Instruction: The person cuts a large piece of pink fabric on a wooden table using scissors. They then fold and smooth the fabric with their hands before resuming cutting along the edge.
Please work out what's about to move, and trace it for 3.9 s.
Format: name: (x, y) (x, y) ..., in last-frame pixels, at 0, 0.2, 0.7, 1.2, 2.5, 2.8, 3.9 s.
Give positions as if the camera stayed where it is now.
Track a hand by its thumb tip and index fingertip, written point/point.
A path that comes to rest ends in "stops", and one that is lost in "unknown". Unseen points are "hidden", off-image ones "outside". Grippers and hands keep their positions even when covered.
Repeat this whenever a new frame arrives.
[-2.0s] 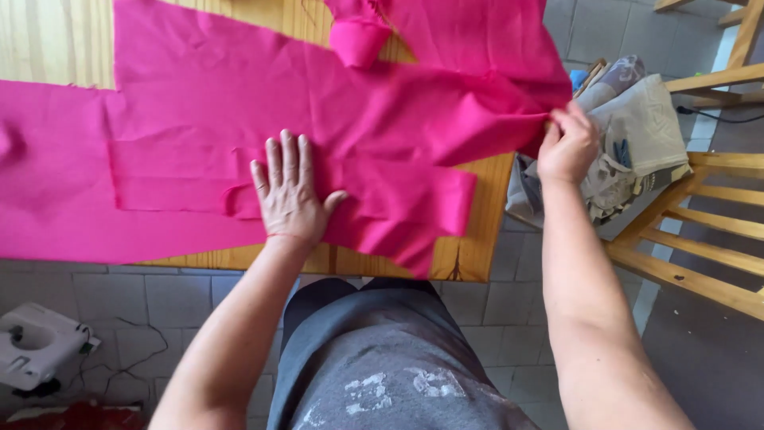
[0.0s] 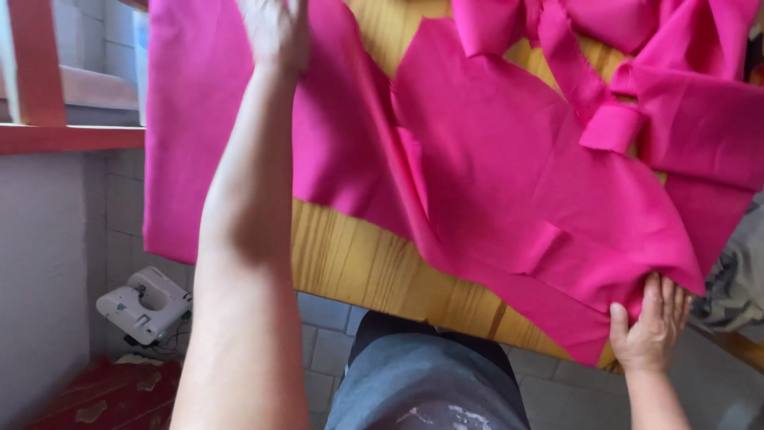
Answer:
large pink fabric piece: (460, 161) (447, 151) (455, 157) (449, 168) (494, 198) stops
long pink fabric strip: (525, 245) (525, 245) (525, 245) (525, 245) (525, 245) (477, 242) (448, 255)
right hand: (615, 304)/(654, 273) (619, 303)/(660, 272) (618, 307)/(663, 275) (617, 303)/(657, 270) (587, 304)/(668, 295) (567, 311)/(623, 289) (620, 289)/(644, 261)

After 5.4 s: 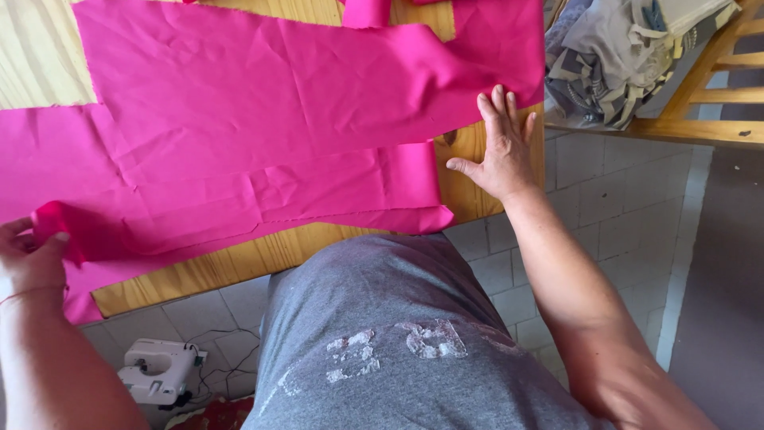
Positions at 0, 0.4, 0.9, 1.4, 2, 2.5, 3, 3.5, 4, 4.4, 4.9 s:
left hand: (62, 233)/(30, 216) (284, 213)/(313, 185) (397, 233)/(441, 183) (409, 241)/(450, 179) (395, 230)/(427, 172) (131, 217)/(48, 198) (125, 226)/(99, 238) (118, 225)/(87, 235) (95, 230)/(88, 236) (76, 249)/(72, 252) (83, 259)/(72, 252)
right hand: (446, 163)/(483, 95) (448, 153)/(481, 94) (443, 154)/(476, 96) (454, 142)/(476, 96) (423, 178)/(427, 139) (426, 184)/(429, 142) (432, 177)/(439, 132) stops

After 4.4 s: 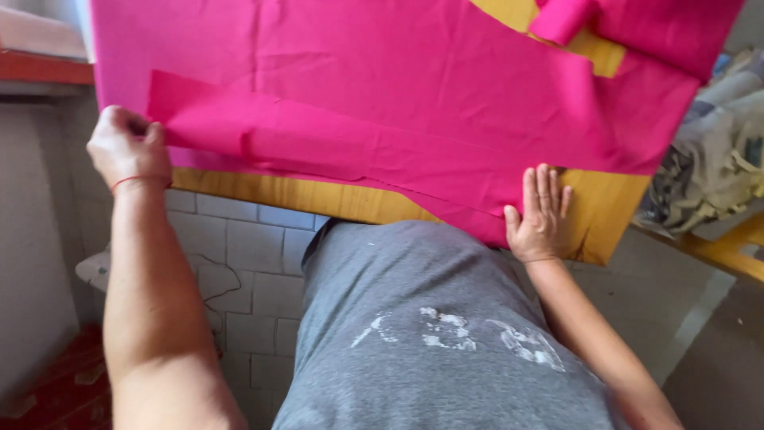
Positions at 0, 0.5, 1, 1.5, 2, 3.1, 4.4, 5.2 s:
left hand: (149, 126)/(145, 127) (148, 138)/(143, 127) (152, 141)/(144, 125) (152, 137)/(146, 122) (158, 127)/(144, 116) (237, 143)/(161, 92) (481, 252)/(509, 185) (473, 237)/(503, 177)
right hand: (507, 205)/(531, 170) (507, 206)/(531, 171) (507, 206)/(531, 172) (506, 207)/(530, 171) (505, 207)/(529, 170) (504, 205)/(527, 169) (502, 222)/(537, 169) (472, 219)/(513, 162)

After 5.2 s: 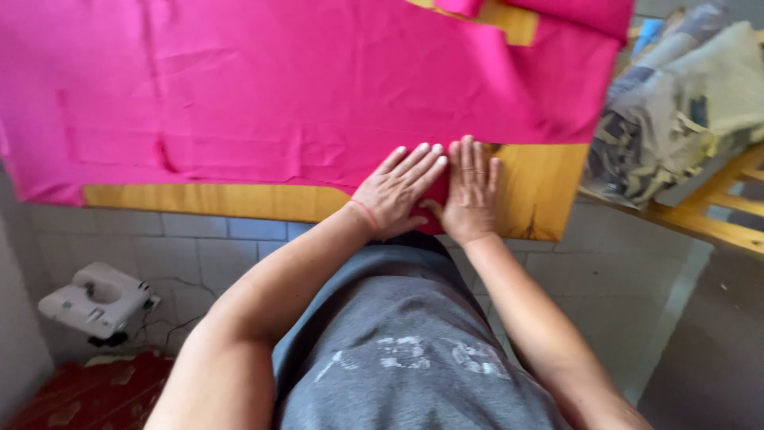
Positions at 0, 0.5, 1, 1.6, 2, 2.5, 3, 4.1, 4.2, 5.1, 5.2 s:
long pink fabric strip: (257, 149) (257, 149) (257, 149) (267, 155) (280, 150) (287, 151) (288, 147) (290, 135) stops
left hand: (423, 228)/(442, 162) (322, 213)/(305, 132) (182, 153)/(107, 100) (91, 128)/(70, 135) (90, 126)/(88, 133) (90, 130)/(89, 138) (94, 129)/(87, 139) (163, 161)/(71, 113) (157, 165)/(66, 114) (368, 197)/(332, 133) (427, 203)/(413, 151)
right hand: (422, 210)/(452, 146) (417, 206)/(459, 143) (420, 201)/(461, 143) (421, 202)/(462, 144) (422, 201)/(462, 143) (423, 200)/(463, 142) (422, 199)/(464, 142) (421, 200)/(463, 142) (421, 200)/(462, 142) (432, 197)/(462, 136) (435, 195)/(460, 134)

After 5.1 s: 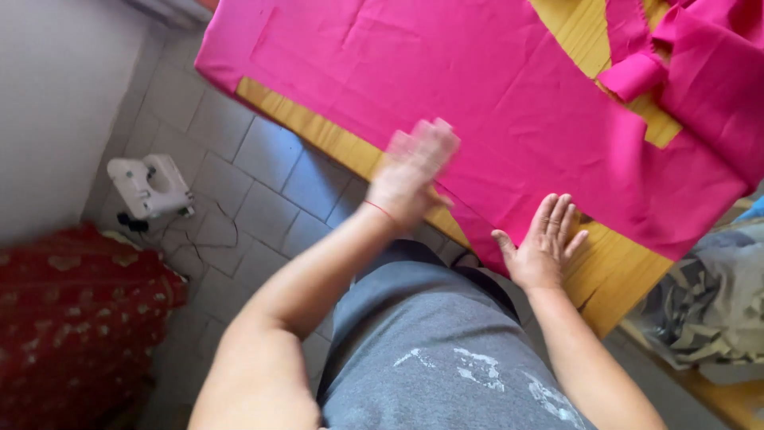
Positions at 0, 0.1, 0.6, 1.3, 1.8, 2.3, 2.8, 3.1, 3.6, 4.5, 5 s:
left hand: (443, 205)/(450, 134) (490, 238)/(506, 185) (514, 260)/(528, 220) (534, 279)/(531, 219) (544, 209)/(534, 179) (541, 215)/(522, 181) (553, 214)/(526, 183) (550, 212)/(525, 182) (551, 211)/(527, 180) (552, 207)/(527, 177) (554, 205)/(529, 174)
right hand: (495, 236)/(550, 198) (498, 237)/(548, 195) (533, 244)/(549, 193) (544, 265)/(551, 212) (545, 264)/(551, 211) (642, 200)/(644, 173) (757, 49)/outside (761, 49)/outside outside outside/(746, 269) outside/(731, 285)

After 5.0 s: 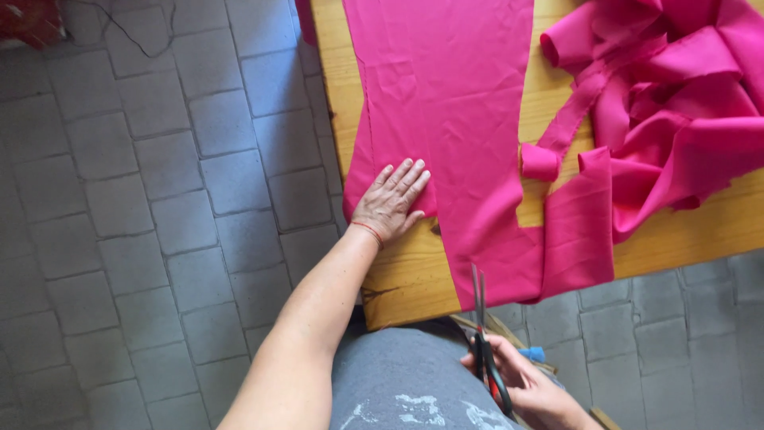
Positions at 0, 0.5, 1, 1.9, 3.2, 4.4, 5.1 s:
black and red scissors: (481, 337) (454, 279) (455, 290) (456, 273) (449, 246) (453, 251) (447, 254)
right hand: (490, 389)/(476, 345) (451, 325)/(467, 300) (451, 332)/(468, 311) (447, 313)/(450, 319) (432, 285)/(438, 296) (447, 285)/(435, 302) (446, 288)/(427, 304)

